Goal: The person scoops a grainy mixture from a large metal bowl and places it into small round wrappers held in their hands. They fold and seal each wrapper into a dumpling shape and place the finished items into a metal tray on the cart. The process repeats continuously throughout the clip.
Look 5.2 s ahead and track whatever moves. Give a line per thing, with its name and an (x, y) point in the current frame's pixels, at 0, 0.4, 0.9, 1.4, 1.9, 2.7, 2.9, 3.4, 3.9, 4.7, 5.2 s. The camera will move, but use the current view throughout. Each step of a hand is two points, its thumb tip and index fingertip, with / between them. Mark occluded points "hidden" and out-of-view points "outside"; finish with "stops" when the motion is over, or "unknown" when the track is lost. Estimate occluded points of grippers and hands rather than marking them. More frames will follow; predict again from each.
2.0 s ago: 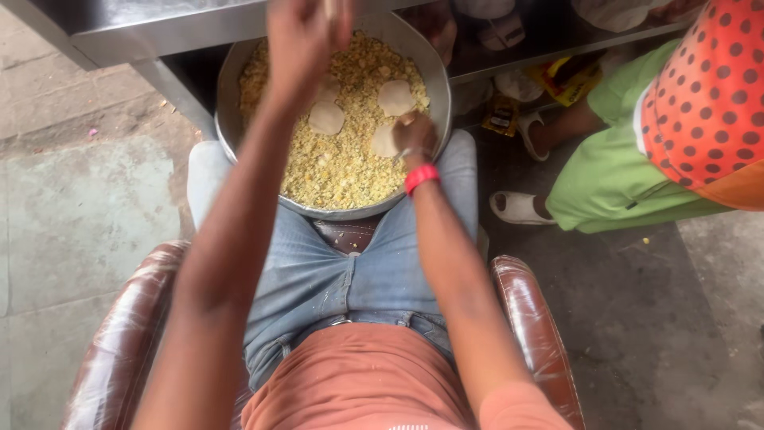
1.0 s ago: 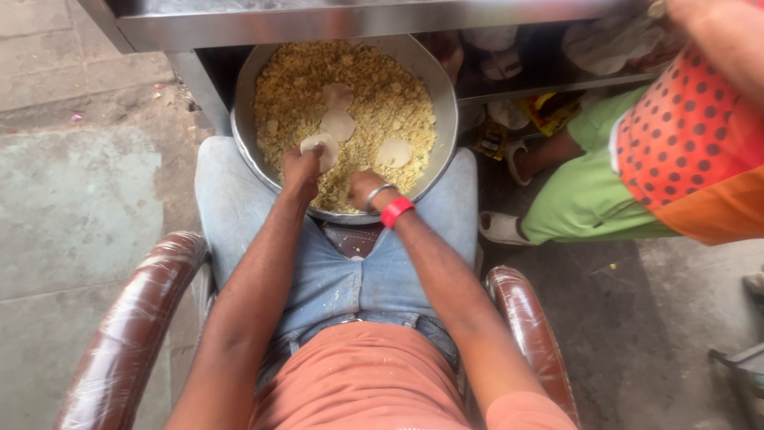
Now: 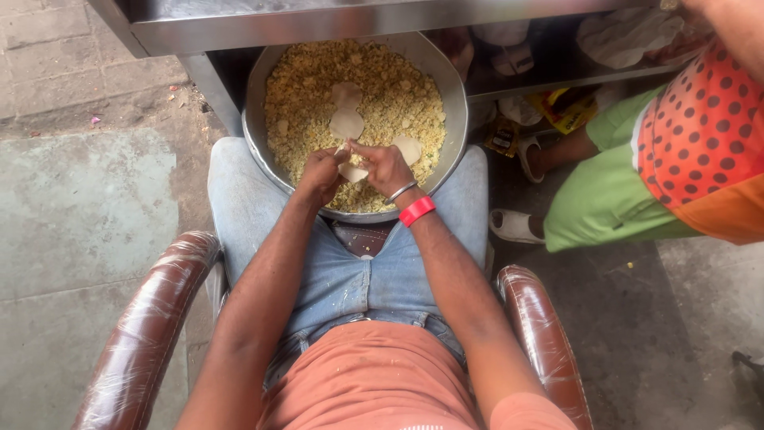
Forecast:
left hand: (345, 148)/(356, 153) (347, 152)/(353, 150) (352, 149)/(357, 145) (357, 164)/(358, 150) (348, 157)/(349, 146) (354, 165)/(361, 156) (347, 162)/(353, 155) (357, 171)/(362, 165) (355, 171)/(362, 162) (361, 175)/(359, 153) (364, 166)/(367, 158)
right hand: (361, 159)/(348, 139) (369, 150)/(366, 134) (366, 159)/(367, 146) (366, 158)/(369, 147) (364, 159)/(359, 153) (369, 159)/(367, 156) (358, 163)/(356, 160) (370, 163)/(364, 162) (368, 167)/(362, 167) (366, 169)/(361, 168) (365, 154)/(365, 148)

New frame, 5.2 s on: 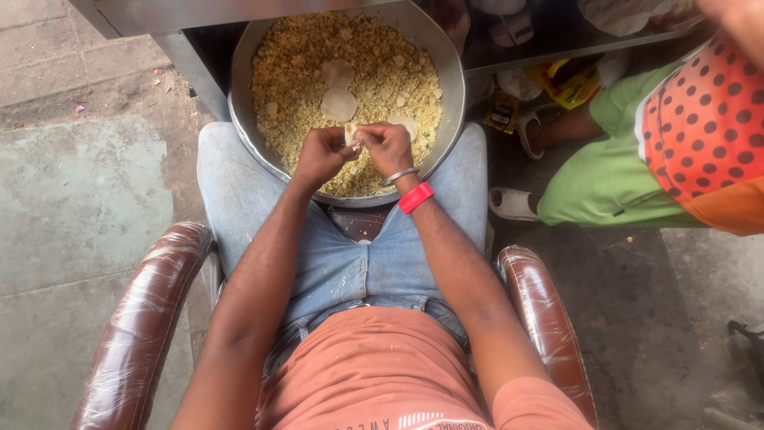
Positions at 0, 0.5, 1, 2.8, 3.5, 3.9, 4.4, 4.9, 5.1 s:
round dough wrapper: (403, 127) (403, 127) (403, 127) (419, 123) (352, 124) (338, 126) (356, 141) (351, 132) (353, 130)
left hand: (356, 149)/(359, 140) (361, 157)/(366, 149) (358, 150)/(342, 120) unknown
right hand: (357, 136)/(356, 129) (360, 141)/(360, 130) (359, 138)/(361, 131) (421, 124)/(428, 120) (373, 171)/(378, 161) (369, 190)/(362, 186) (369, 133)/(360, 118) (379, 123)/(377, 114) (372, 139)/(372, 123)

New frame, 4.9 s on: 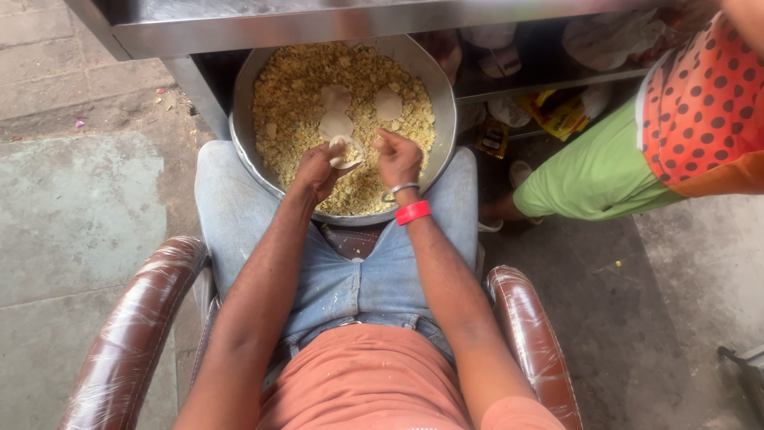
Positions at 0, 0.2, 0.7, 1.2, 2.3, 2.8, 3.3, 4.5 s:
round dough wrapper: (345, 153) (347, 152) (346, 156) (347, 161) (338, 162) (349, 167) (346, 167) (352, 176)
left hand: (341, 145)/(348, 147) (346, 145)/(351, 142) (348, 154)/(350, 144) (345, 160)/(351, 154) (339, 163)/(344, 156) (346, 170)/(350, 148) (346, 170)/(352, 161) (358, 178)/(356, 150)
right hand: (372, 145)/(371, 137) (365, 161)/(366, 146) (357, 158)/(359, 153) (359, 160)/(358, 152) (351, 168)/(350, 160) (359, 162)/(359, 159) (360, 165)/(351, 164) (359, 173)/(353, 171)

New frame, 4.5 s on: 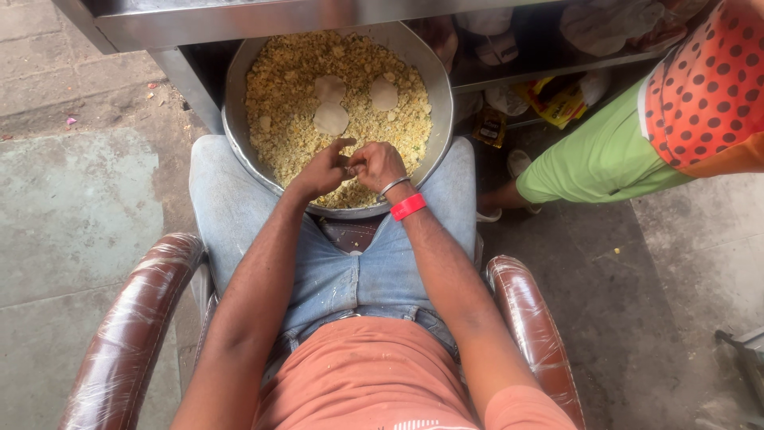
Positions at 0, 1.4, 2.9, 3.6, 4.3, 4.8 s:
round dough wrapper: (350, 167) (357, 152) hidden hidden hidden hidden
round dough wrapper: hidden hidden hidden (358, 131) (323, 137) (328, 140)
left hand: (356, 169)/(352, 141) (351, 161)/(349, 121) outside/(382, 5) (335, 135)/(333, 128) (326, 128)/(325, 128) (321, 133)/(326, 135)
right hand: (357, 164)/(350, 162) (361, 149)/(360, 139) (407, 121)/(407, 124) (364, 129)/(369, 122) (340, 193)/(340, 188) (357, 194)/(352, 190)

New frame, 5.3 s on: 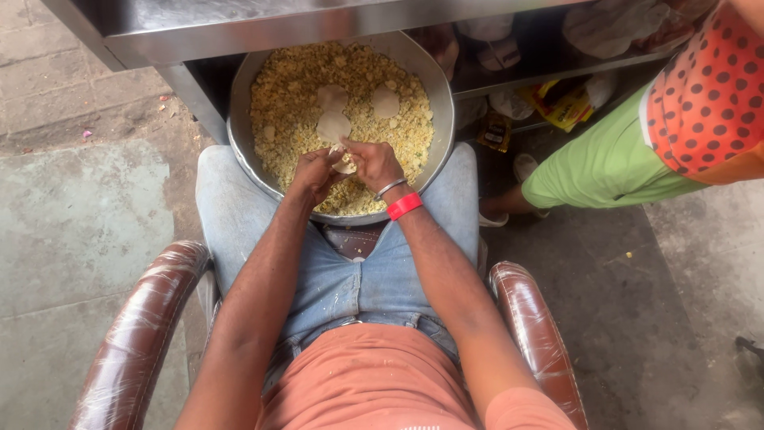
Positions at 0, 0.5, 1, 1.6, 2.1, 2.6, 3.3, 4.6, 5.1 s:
left hand: (338, 150)/(345, 151) (341, 147)/(344, 142) (340, 148)/(344, 145) (342, 158)/(346, 142) (335, 155)/(338, 143) (340, 160)/(350, 148) (338, 165)/(343, 149) (335, 167)/(337, 151) (348, 167)/(339, 135)
right hand: (354, 154)/(340, 139) (357, 158)/(357, 144) (350, 158)/(349, 144) (351, 154)/(352, 147) (346, 157)/(345, 150) (354, 153)/(353, 150) (349, 157)/(348, 152) (348, 168)/(341, 164) (353, 155)/(350, 153)

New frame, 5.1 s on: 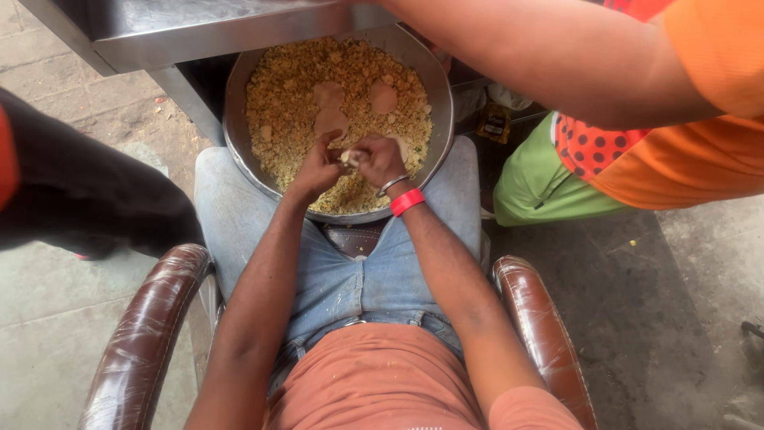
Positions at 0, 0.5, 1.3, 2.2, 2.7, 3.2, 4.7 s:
round dough wrapper: (399, 148) hidden hidden (393, 149) (367, 141) (324, 150) (334, 150)
left hand: (349, 166)/(340, 134) (352, 159)/(355, 148) (344, 161)/(336, 123) outside (350, 147)/(344, 139) (314, 137)/(320, 134) (333, 147)/(336, 141)
right hand: (354, 154)/(351, 152) (352, 150)/(350, 146) (353, 150)/(353, 145) (405, 131)/(407, 132) (367, 143)/(368, 136) (347, 200)/(350, 195) (349, 154)/(347, 139)

